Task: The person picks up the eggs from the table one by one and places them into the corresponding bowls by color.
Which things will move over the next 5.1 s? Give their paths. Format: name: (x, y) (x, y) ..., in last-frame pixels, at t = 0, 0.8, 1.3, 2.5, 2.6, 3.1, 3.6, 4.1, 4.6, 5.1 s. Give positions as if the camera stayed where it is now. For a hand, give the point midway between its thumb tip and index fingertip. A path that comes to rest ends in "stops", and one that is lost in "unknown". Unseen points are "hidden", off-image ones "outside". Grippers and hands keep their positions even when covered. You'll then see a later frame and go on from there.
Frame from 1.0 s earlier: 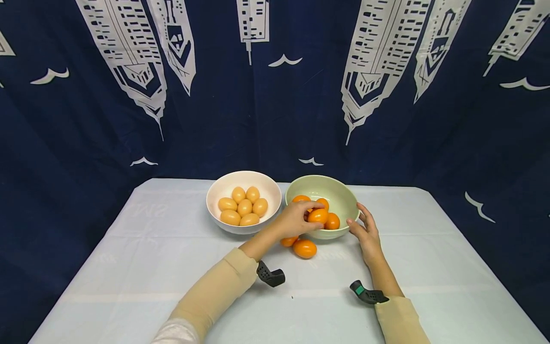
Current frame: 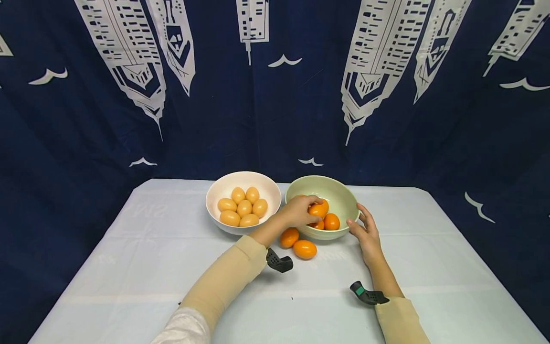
left hand: (328, 211) (323, 217) (323, 218) (323, 218) (323, 220) (317, 235) (318, 242) (321, 256) (321, 259) (321, 255)

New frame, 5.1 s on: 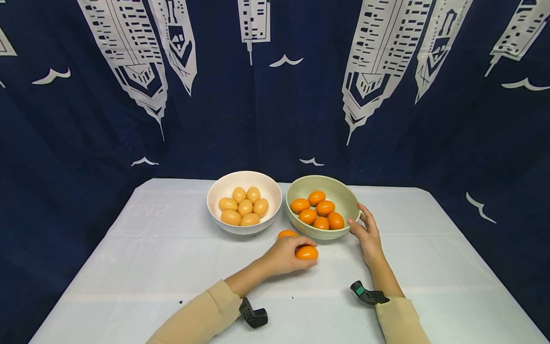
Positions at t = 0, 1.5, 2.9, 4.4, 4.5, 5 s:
orange egg: (307, 253) (316, 213) hidden (302, 212) stops
left hand: (322, 254) (331, 213) (329, 223) (318, 216) (315, 217) (306, 224)

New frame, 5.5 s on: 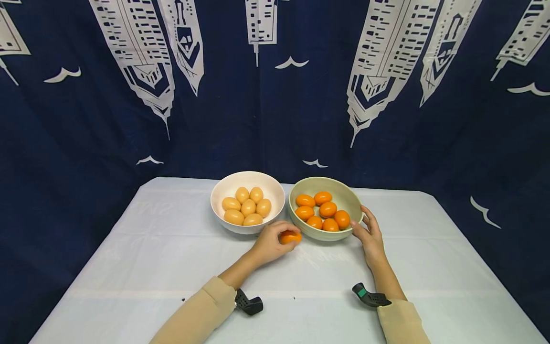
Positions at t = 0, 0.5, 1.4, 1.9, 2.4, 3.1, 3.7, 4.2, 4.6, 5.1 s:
orange egg: (291, 238) (290, 235) (291, 235) (295, 237) (304, 231) (316, 209) (319, 205) (321, 205) (319, 207) (318, 211)
left hand: (304, 238) (301, 237) (300, 236) (303, 237) (312, 232) (325, 211) (329, 205) (330, 203) (329, 207) (328, 212)

